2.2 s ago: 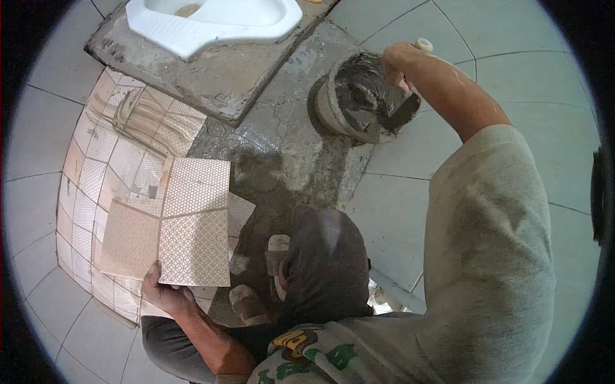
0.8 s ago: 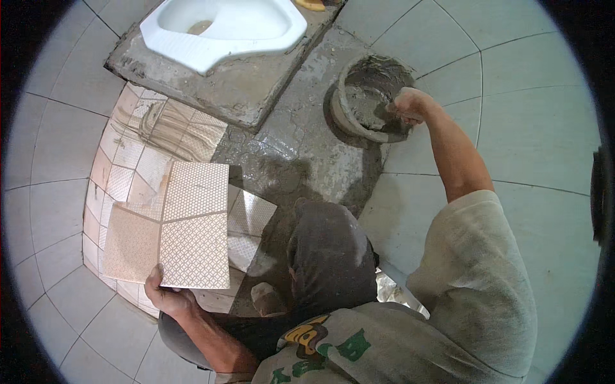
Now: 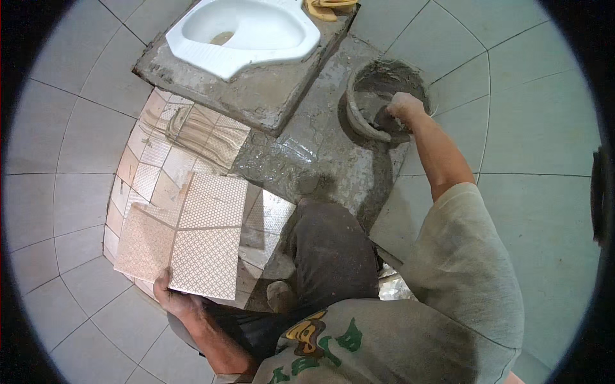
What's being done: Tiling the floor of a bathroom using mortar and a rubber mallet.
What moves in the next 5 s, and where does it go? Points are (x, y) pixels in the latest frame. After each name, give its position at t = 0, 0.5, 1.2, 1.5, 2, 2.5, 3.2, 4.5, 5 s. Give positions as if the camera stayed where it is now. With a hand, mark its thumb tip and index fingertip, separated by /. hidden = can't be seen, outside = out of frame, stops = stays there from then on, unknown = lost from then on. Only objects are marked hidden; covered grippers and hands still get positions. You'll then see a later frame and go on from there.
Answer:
notched patterned beige tile: (187, 238) (176, 235) (181, 245) (179, 253) (187, 253) (187, 254) (190, 261) (194, 261) (195, 263)
mortar trowel with wooden handle: (382, 115) (390, 108) (321, 162) (301, 160) (297, 159) (297, 162) (304, 163) (297, 165) (294, 159)
left hand: (165, 269)/(172, 272) (155, 268)/(162, 279) (161, 270)/(168, 273) (164, 278)/(170, 284) (171, 280)/(177, 285) (177, 282)/(184, 288) (183, 286)/(192, 292) (182, 290)/(186, 284) (181, 289)/(186, 283)
right hand: (394, 108)/(397, 106) (406, 111)/(414, 123) (336, 192)/(342, 193) (318, 188)/(322, 175) (319, 189)/(320, 177) (321, 192)/(322, 178) (327, 175)/(336, 171) (319, 172)/(329, 175) (317, 166)/(328, 168)

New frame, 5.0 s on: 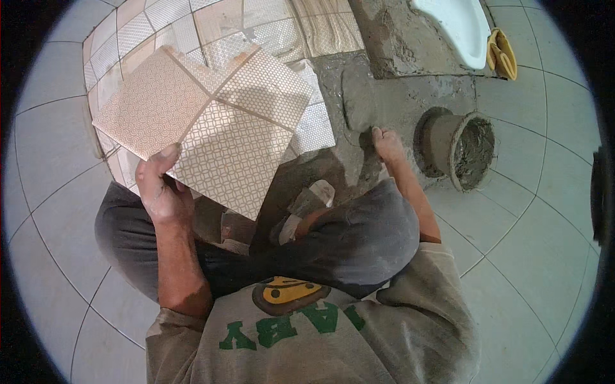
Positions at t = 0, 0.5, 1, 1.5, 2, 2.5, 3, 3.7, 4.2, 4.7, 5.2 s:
notched patterned beige tile: (209, 125) (207, 127) (202, 129) (204, 130) (206, 130) (222, 119) (214, 121) (213, 122) (214, 122) (216, 121) (222, 121)
mortar trowel with wooden handle: (360, 106) (367, 107) (365, 101) (362, 129) (358, 138) (357, 147) (356, 154) (352, 146) (354, 114) (362, 110) (363, 99)
left hand: (161, 149)/(171, 143) (160, 155)/(172, 147) (162, 158)/(171, 146) (161, 163)/(171, 150) (164, 161)/(176, 147) (162, 155)/(171, 173) (156, 163)/(167, 178) (156, 162)/(162, 178) (158, 159)/(165, 175) (158, 155)/(167, 171) (162, 153)/(168, 168)
right hand: (374, 131)/(378, 139) (378, 129)/(379, 143) (381, 123)/(379, 138) (386, 153)/(389, 157) (375, 161)/(376, 164) (372, 168)/(372, 174) (373, 175)/(374, 180) (369, 165)/(371, 170) (363, 137)/(365, 142) (374, 129)/(372, 137) (373, 117)/(368, 125)

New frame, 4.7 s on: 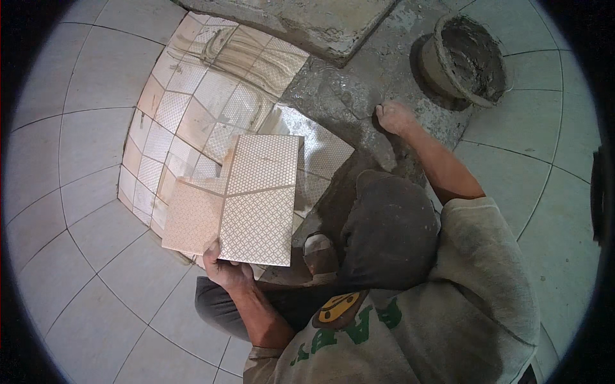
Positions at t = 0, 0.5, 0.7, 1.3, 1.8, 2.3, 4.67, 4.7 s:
mortar trowel with wooden handle: (357, 100) (346, 94) (349, 100) (368, 118) (390, 92) (376, 110) (360, 97) (358, 100)
left hand: (211, 246)/(223, 252) (213, 243)/(223, 250) (212, 242)/(221, 252) (211, 241)/(220, 250) (211, 241)/(221, 252) (211, 240)/(220, 251) (217, 247)/(225, 232) (216, 245)/(224, 230)
right hand: (378, 108)/(385, 114) (365, 102)/(369, 110) (371, 105)/(374, 112) (390, 132)/(397, 138) (408, 112)/(413, 118) (397, 127)/(402, 133) (387, 99)/(398, 108) (384, 99)/(396, 106)

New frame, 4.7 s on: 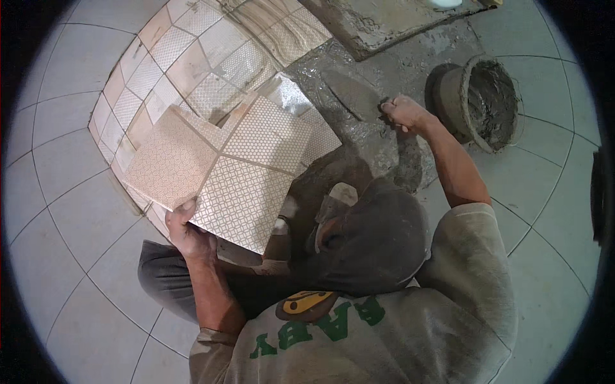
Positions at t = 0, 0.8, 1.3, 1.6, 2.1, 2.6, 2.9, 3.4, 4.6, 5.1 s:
notched patterned beige tile: (219, 171) (220, 170) (221, 171) (224, 169) (221, 169) (219, 135) (249, 129) (249, 130) (230, 135) (214, 135)
mortar trowel with wooden handle: (359, 98) (366, 130) (369, 123) (362, 124) (367, 118) (477, 84) (480, 89) (490, 104) (470, 110) (466, 106)
left hand: (182, 204)/(193, 189) (188, 205)/(192, 184) (187, 207)/(188, 179) (189, 204)/(192, 179) (185, 205)/(195, 194) (171, 181)/(177, 197) (207, 162)/(212, 178) (204, 155)/(209, 168) (189, 164)/(188, 182) (177, 168)/(183, 181)
right hand: (386, 106)/(393, 116) (390, 138)/(396, 140) (388, 137)/(396, 143) (383, 138)/(391, 145) (392, 137)/(399, 143) (501, 108)/(502, 116) (495, 112)/(499, 116) (506, 127)/(507, 134) (493, 140)/(496, 138) (476, 143)/(476, 147)

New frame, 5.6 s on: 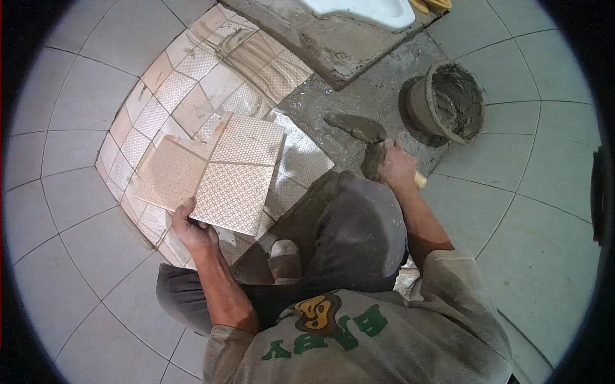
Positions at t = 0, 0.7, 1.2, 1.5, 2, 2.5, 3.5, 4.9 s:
notched patterned beige tile: (215, 173) (226, 172) (231, 172) (233, 173) (235, 169) (278, 147) (335, 123) (335, 118)
mortar trowel with wooden handle: (363, 130) (366, 119) (365, 140) (362, 140) (390, 125) (450, 117) stops
left hand: (187, 204)/(192, 211) (199, 199)/(203, 212) (203, 197)/(208, 209) (204, 197)/(208, 209) (207, 195)/(209, 209) (248, 164)/(247, 175) (301, 138)/(300, 140) (300, 132)/(295, 134)
right hand: (384, 162)/(390, 149) (386, 150)/(390, 137) (386, 167)/(390, 156) (382, 169)/(386, 159) (399, 161)/(405, 156) (483, 107)/(481, 111) (377, 133)/(371, 131) (372, 128)/(372, 136)

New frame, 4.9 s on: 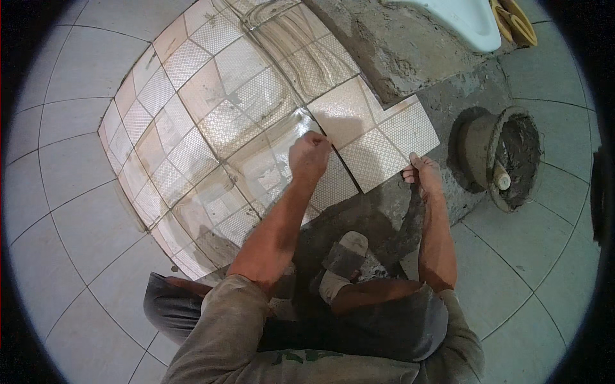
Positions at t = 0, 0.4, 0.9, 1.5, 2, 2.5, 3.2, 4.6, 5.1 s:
left hand: (328, 142)/(322, 141) (309, 120)/(308, 101) (316, 124)/(316, 107) (317, 124)/(312, 105) (315, 123)/(312, 106) (334, 148)/(327, 125) (340, 150)/(328, 122) (328, 146)/(314, 107) (330, 145)/(313, 107)
right hand: (412, 153)/(410, 162) (410, 155)/(409, 164) (408, 156)/(410, 168) (408, 156)/(412, 168) (404, 155)/(409, 163) (405, 157)/(410, 164) (404, 159)/(410, 163) (367, 316)/(370, 312) (388, 262)/(390, 264)

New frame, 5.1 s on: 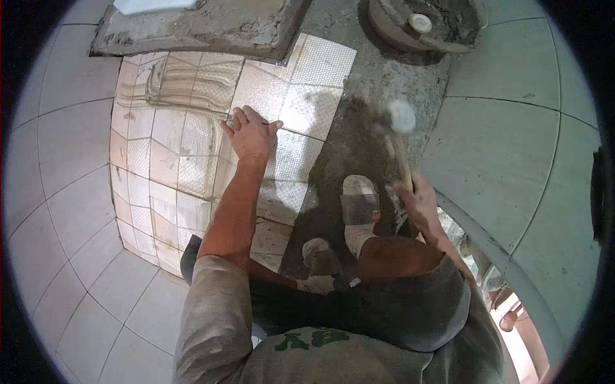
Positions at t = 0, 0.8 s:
rubber mallet: (402, 139) (328, 103)
right hand: (397, 183)/(403, 184) (342, 129)/(344, 147)

